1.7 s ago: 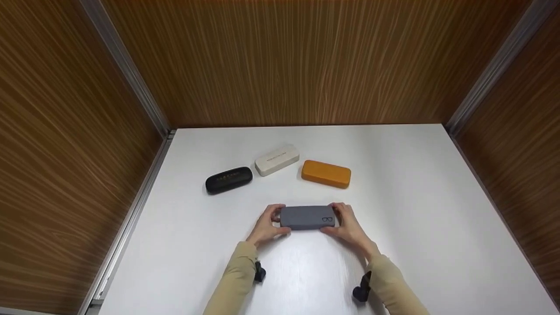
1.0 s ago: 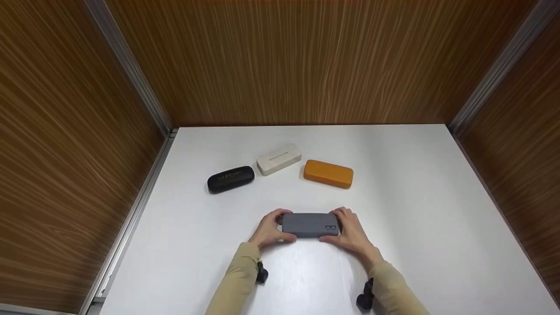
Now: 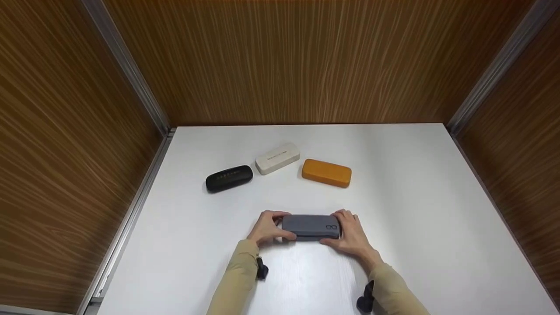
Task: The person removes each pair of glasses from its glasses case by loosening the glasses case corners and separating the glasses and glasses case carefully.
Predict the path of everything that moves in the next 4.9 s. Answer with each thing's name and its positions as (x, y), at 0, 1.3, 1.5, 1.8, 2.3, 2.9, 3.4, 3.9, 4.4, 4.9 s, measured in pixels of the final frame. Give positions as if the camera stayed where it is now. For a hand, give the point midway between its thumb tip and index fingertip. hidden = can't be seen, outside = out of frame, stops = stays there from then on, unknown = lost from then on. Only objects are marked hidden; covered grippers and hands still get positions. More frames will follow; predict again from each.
left hand: (299, 224) (294, 214) stops
right hand: (329, 227) (330, 225) (330, 225) (329, 223) (330, 224) (336, 223) (327, 225) (317, 222) (313, 220) (312, 220)

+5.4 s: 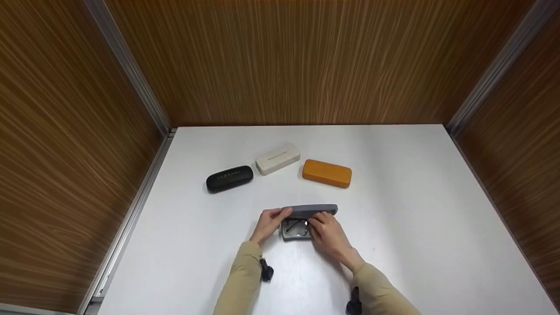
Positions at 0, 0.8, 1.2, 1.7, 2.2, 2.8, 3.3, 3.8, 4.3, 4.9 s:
black-framed glasses: (309, 226) (317, 229) (335, 227) (354, 221) (367, 215) (378, 205) (380, 201) (381, 197) stops
right hand: (314, 221) (324, 225) (341, 223) (359, 217) (371, 211) (383, 202) (385, 196) (385, 191) (386, 189) (386, 184)

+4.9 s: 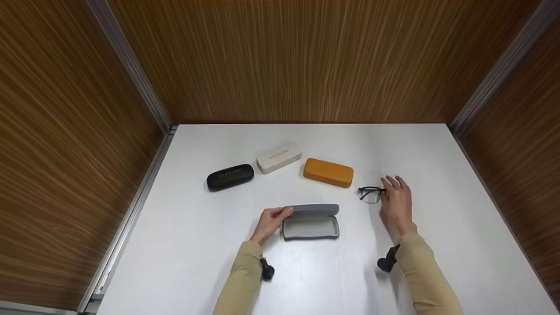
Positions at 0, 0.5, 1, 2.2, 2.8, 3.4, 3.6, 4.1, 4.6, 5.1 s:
left hand: (296, 210) (297, 210) (296, 211) (298, 204) (301, 208) (301, 212) (300, 215) (301, 222) stops
right hand: (387, 184) (370, 199) (346, 210) (335, 220) (336, 220) (335, 220) stops

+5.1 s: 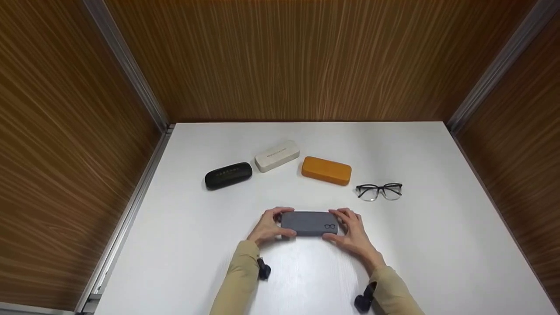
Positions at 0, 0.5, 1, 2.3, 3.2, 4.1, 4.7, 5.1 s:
gray glasses case: (309, 223) (305, 220) (285, 214) (233, 209) stops
left hand: (300, 219) (295, 214) (273, 209) (218, 207) (216, 202) (280, 192) (295, 187) (298, 183)
right hand: (330, 221) (329, 219) (313, 216) (264, 208) (274, 205) (337, 193) (345, 189) (346, 186)

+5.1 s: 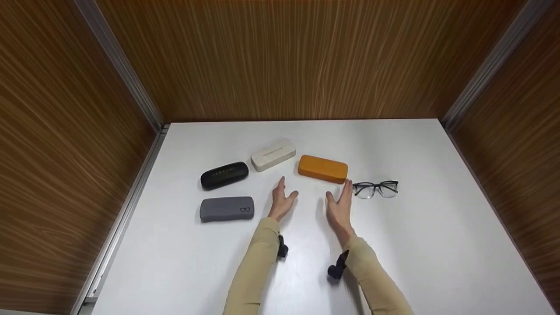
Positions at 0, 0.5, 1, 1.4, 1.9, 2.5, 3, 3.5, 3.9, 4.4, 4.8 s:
orange glasses case: (323, 169) (323, 169) (323, 169) (323, 169) (323, 169) (320, 172) (314, 179) (311, 189) (309, 195) (306, 203) (305, 206)
left hand: (294, 182) (300, 179) (303, 177) (306, 176) (308, 173) (307, 177) (300, 184) (293, 194) (290, 201) (287, 207) (289, 206)
right hand: (343, 184) (343, 182) (343, 181) (344, 180) (344, 180) (343, 182) (339, 186) (336, 191) (334, 198) (331, 203) (328, 203)

